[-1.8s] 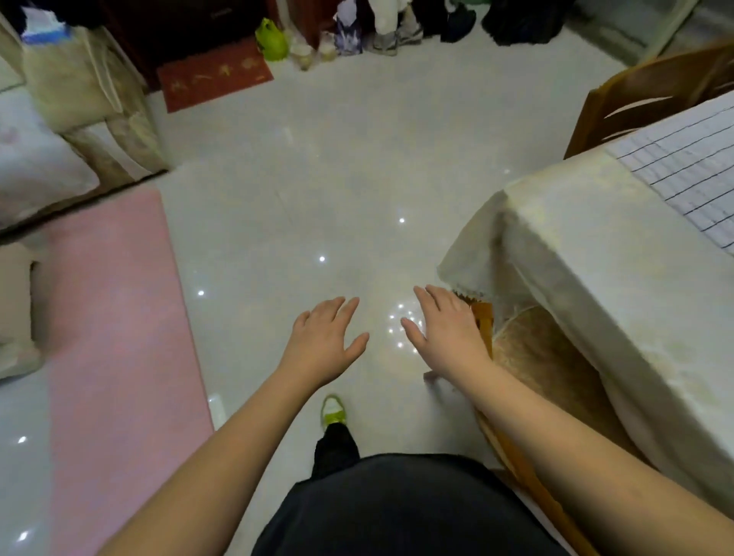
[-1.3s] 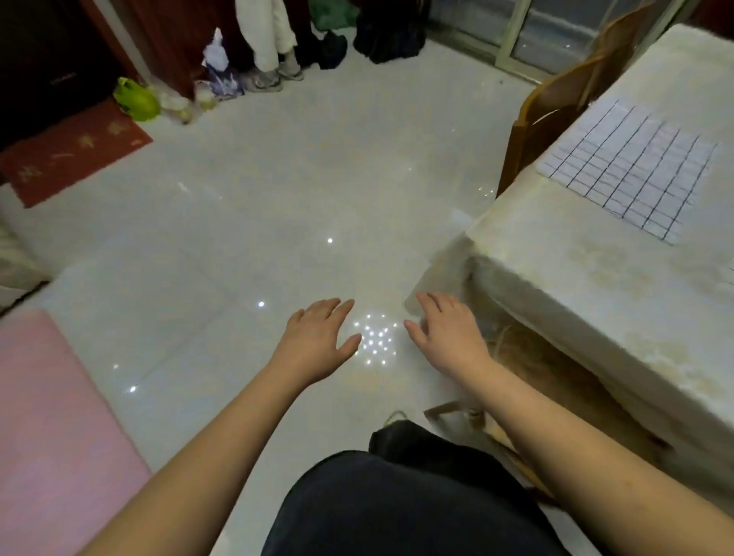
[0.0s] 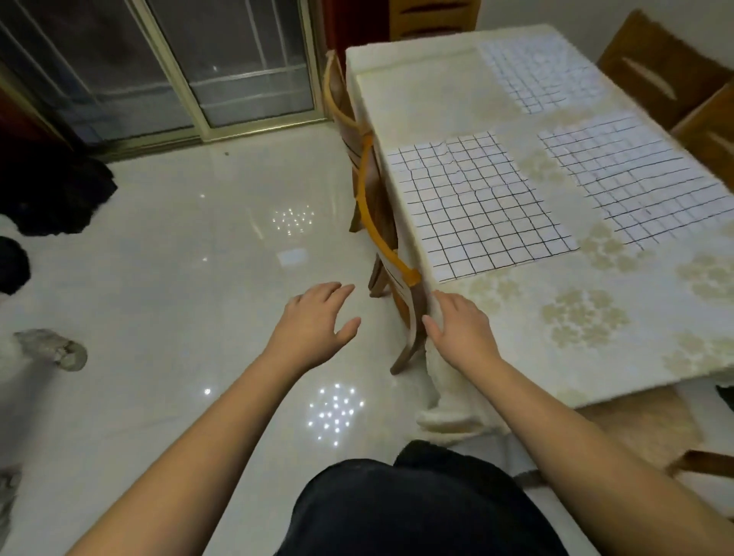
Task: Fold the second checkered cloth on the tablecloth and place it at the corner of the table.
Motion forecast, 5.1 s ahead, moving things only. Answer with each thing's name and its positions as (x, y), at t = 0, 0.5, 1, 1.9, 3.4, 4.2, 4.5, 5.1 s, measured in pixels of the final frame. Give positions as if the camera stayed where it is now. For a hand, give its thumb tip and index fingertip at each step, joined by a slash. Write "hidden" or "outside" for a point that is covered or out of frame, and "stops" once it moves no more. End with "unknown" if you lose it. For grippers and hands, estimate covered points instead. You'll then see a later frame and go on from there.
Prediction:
white checkered cloth: (478, 205) (478, 205) (478, 205) (478, 205) (473, 191) (516, 113) (555, 63) (475, 183)
left hand: (356, 313)/(349, 278) (400, 196)/(405, 176) (434, 155)/(446, 144) (451, 173)/(470, 173) (490, 188)/(494, 190) (564, 81)/(562, 87) (542, 67)/(542, 71) (429, 166)/(425, 168)
right hand: (427, 315)/(435, 293) (443, 234)/(460, 222) (459, 218)/(479, 211) (445, 198)/(464, 203) (443, 198)/(440, 199) (521, 159)/(515, 163) (526, 150)/(527, 143) (451, 254)/(462, 246)

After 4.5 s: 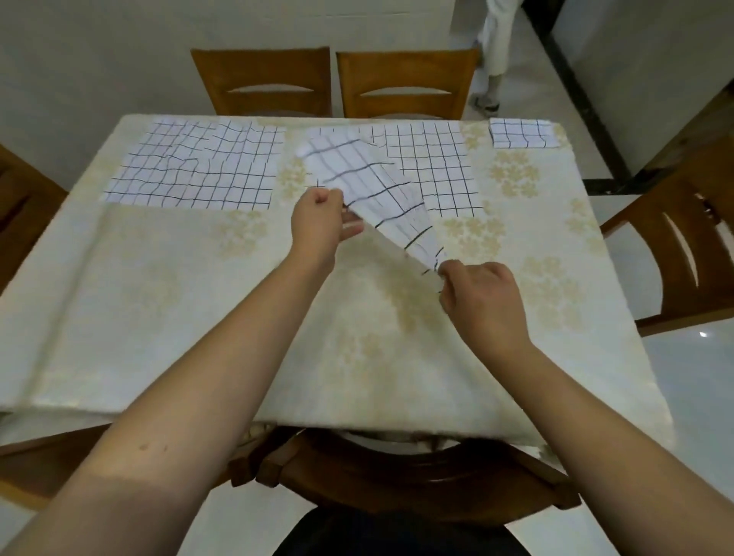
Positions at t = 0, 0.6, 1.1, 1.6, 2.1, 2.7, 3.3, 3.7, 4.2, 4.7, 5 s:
white checkered cloth: (374, 194) (389, 324) (390, 328) (395, 332) (395, 328) (393, 320) (396, 319) (399, 321) (399, 319) (394, 333) (392, 332)
left hand: (334, 198)/(340, 201) (311, 361)/(309, 366) (311, 359)/(298, 358) (317, 358)/(302, 356) (309, 353)/(297, 353) (311, 348)/(302, 347) (310, 345)/(307, 347) (315, 346)/(309, 345) (313, 346)/(309, 347) (300, 351)/(297, 355) (297, 353)/(292, 353)
right hand: (458, 281)/(450, 276) (468, 394)/(460, 376) (461, 381)/(467, 385) (460, 386)/(469, 401) (482, 383)/(475, 389) (468, 381)/(478, 383) (472, 366)/(485, 384) (469, 377)/(481, 369) (490, 362)/(486, 383) (475, 377)/(475, 380) (411, 401)/(406, 371)

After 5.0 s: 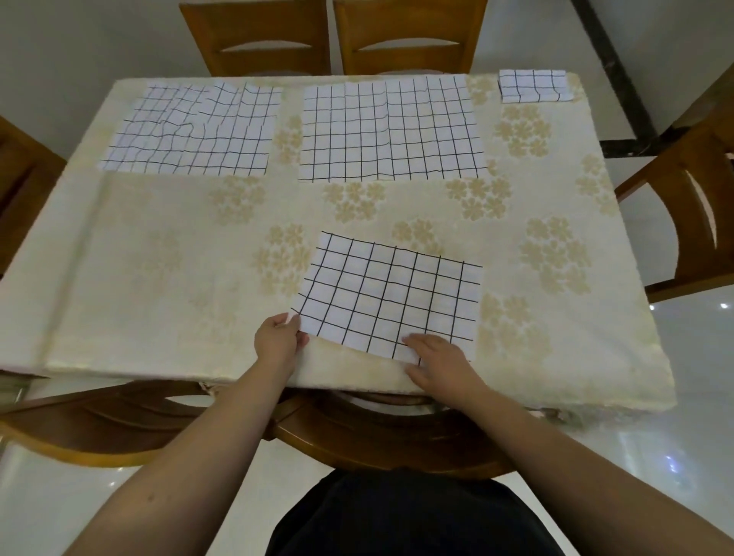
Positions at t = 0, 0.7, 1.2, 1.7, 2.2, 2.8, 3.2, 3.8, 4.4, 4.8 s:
white checkered cloth: (390, 297) (387, 300) (389, 298) (385, 298) (383, 299) (383, 300) (381, 301) (388, 305) (430, 307) (435, 311)
left hand: (295, 318)/(290, 318) (270, 327)/(274, 319) (299, 332)/(294, 325) (295, 331)/(288, 324) (288, 324)/(290, 328) (280, 302)/(292, 298) (282, 316)/(277, 309) (309, 307)/(305, 312) (405, 310)/(409, 316) (398, 304)/(399, 306)
right hand: (406, 364)/(403, 334) (410, 364)/(405, 335) (405, 364)/(402, 336) (400, 361)/(402, 333) (399, 362)/(402, 336) (402, 358)/(406, 335) (401, 359)/(404, 334) (391, 366)/(395, 336) (462, 336)/(454, 328) (499, 321)/(492, 311)

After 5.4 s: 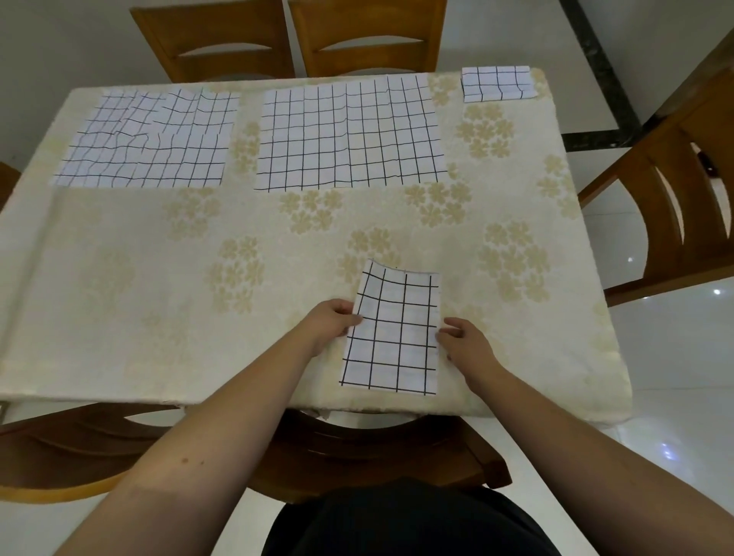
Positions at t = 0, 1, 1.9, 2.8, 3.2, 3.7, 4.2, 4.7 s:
white checkered cloth: (392, 329) (373, 351) (379, 361) (399, 343) (486, 373) (641, 473) outside outside
left hand: (360, 319)/(353, 311) (330, 355)/(335, 330) (337, 347)/(330, 347) (357, 340)/(353, 325) (433, 348)/(431, 343) (583, 414)/(575, 433) (716, 488)/(703, 505) outside/(733, 469)
right hand: (437, 333)/(443, 321) (409, 331)/(404, 326) (428, 352)/(432, 338) (442, 343)/(441, 360) (537, 398)/(531, 405) (697, 529)/(689, 522) outside outside

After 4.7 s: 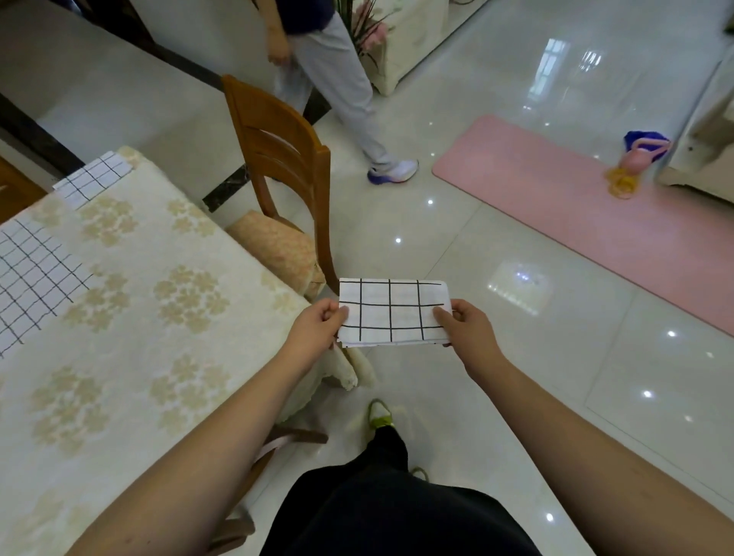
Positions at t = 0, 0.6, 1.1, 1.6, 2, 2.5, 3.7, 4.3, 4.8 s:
white checkered cloth: (393, 312) (393, 208) (416, 119) (375, 75) (327, 45) (283, 20) (134, 48) (83, 63) (55, 108)
left hand: (345, 307)/(344, 323) (349, 219)/(348, 232) (375, 135)/(374, 150) (339, 94)/(341, 108) (298, 63)/(299, 70) (260, 36)/(261, 40) (137, 86)/(140, 87) (116, 103)/(118, 108) (108, 140)/(113, 138)
right hand: (438, 309)/(435, 307) (436, 213)/(432, 215) (446, 123)/(444, 124) (402, 76)/(400, 79) (354, 45)/(354, 49) (300, 18)/(298, 22) (141, 53)/(141, 55) (78, 85)/(78, 92) (42, 141)/(44, 147)

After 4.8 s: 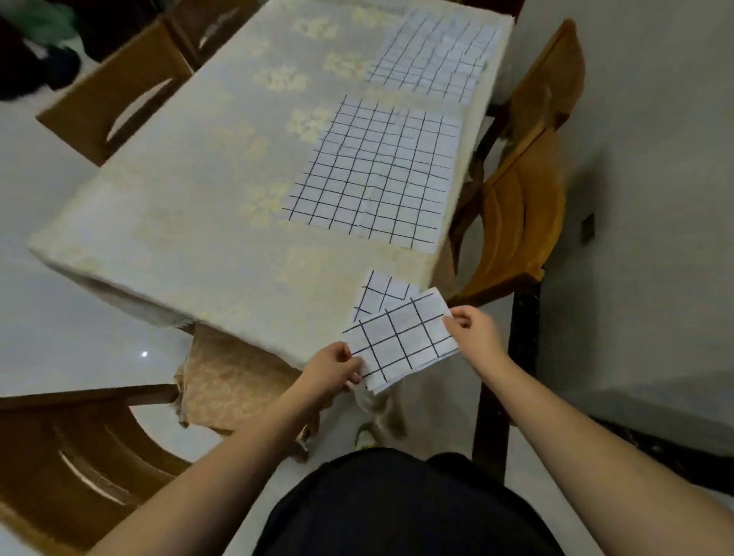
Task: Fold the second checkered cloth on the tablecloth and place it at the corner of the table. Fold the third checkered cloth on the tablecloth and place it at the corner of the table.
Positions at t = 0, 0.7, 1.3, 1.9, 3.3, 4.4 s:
white checkered cloth: (401, 339) (383, 301) (388, 304) (391, 308) (362, 430) hidden
left hand: (359, 359)/(353, 365) (369, 357)/(363, 364) (363, 353)/(355, 364) (377, 342)/(365, 339) outside outside
right hand: (444, 317)/(445, 315) (391, 274)/(391, 272) (392, 277)/(389, 269) (385, 301)/(372, 298) outside outside

